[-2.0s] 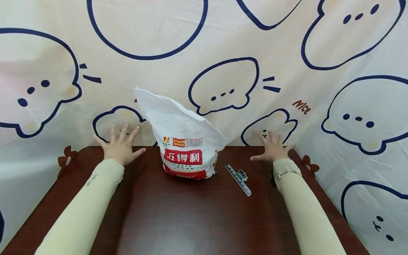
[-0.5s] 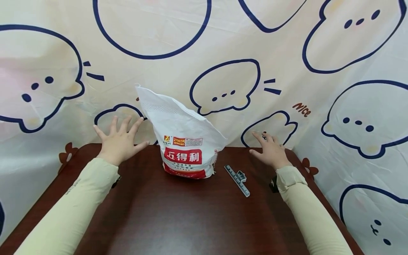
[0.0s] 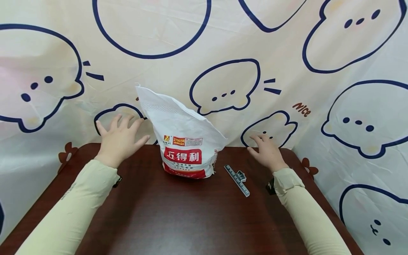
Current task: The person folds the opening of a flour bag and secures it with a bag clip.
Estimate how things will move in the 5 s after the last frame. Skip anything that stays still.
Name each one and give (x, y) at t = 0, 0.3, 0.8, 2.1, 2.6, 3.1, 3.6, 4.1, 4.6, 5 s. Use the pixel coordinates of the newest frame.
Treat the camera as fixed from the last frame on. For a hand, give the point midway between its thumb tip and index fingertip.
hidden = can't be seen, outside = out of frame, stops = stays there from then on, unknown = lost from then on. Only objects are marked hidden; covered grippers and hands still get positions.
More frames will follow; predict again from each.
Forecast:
left hand: (141, 129) (140, 125) (145, 122) (155, 110) (160, 106) (170, 102) (173, 102) (175, 104) (180, 109) (181, 108)
right hand: (245, 142) (244, 141) (241, 143) (237, 143) (233, 141) (230, 140) (224, 141) (222, 141) (220, 141) (214, 143)

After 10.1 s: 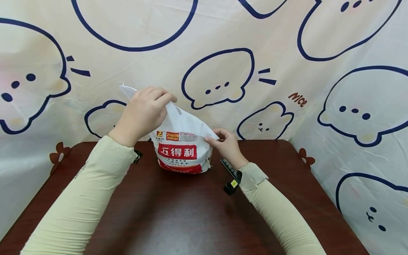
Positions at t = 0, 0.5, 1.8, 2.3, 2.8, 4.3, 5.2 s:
left hand: (166, 104) (168, 107) (170, 116) (168, 116) (165, 119) stops

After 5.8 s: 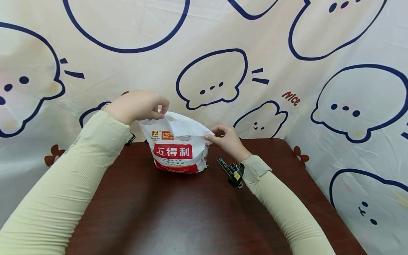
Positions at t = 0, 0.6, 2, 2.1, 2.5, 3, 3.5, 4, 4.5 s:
right hand: (202, 135) (203, 136) (218, 141) (220, 142) (224, 146) (229, 153) (230, 156) (229, 161) (227, 164)

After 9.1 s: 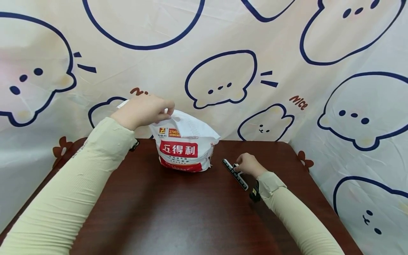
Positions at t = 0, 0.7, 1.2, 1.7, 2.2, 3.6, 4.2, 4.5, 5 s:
long metal bag clip: (236, 174) (234, 174) (235, 174) (235, 171) (236, 166) (241, 155) (243, 153) stops
right hand: (231, 167) (229, 170) (229, 169) (230, 166) (232, 162) (237, 150) (239, 147) (239, 146) (239, 144)

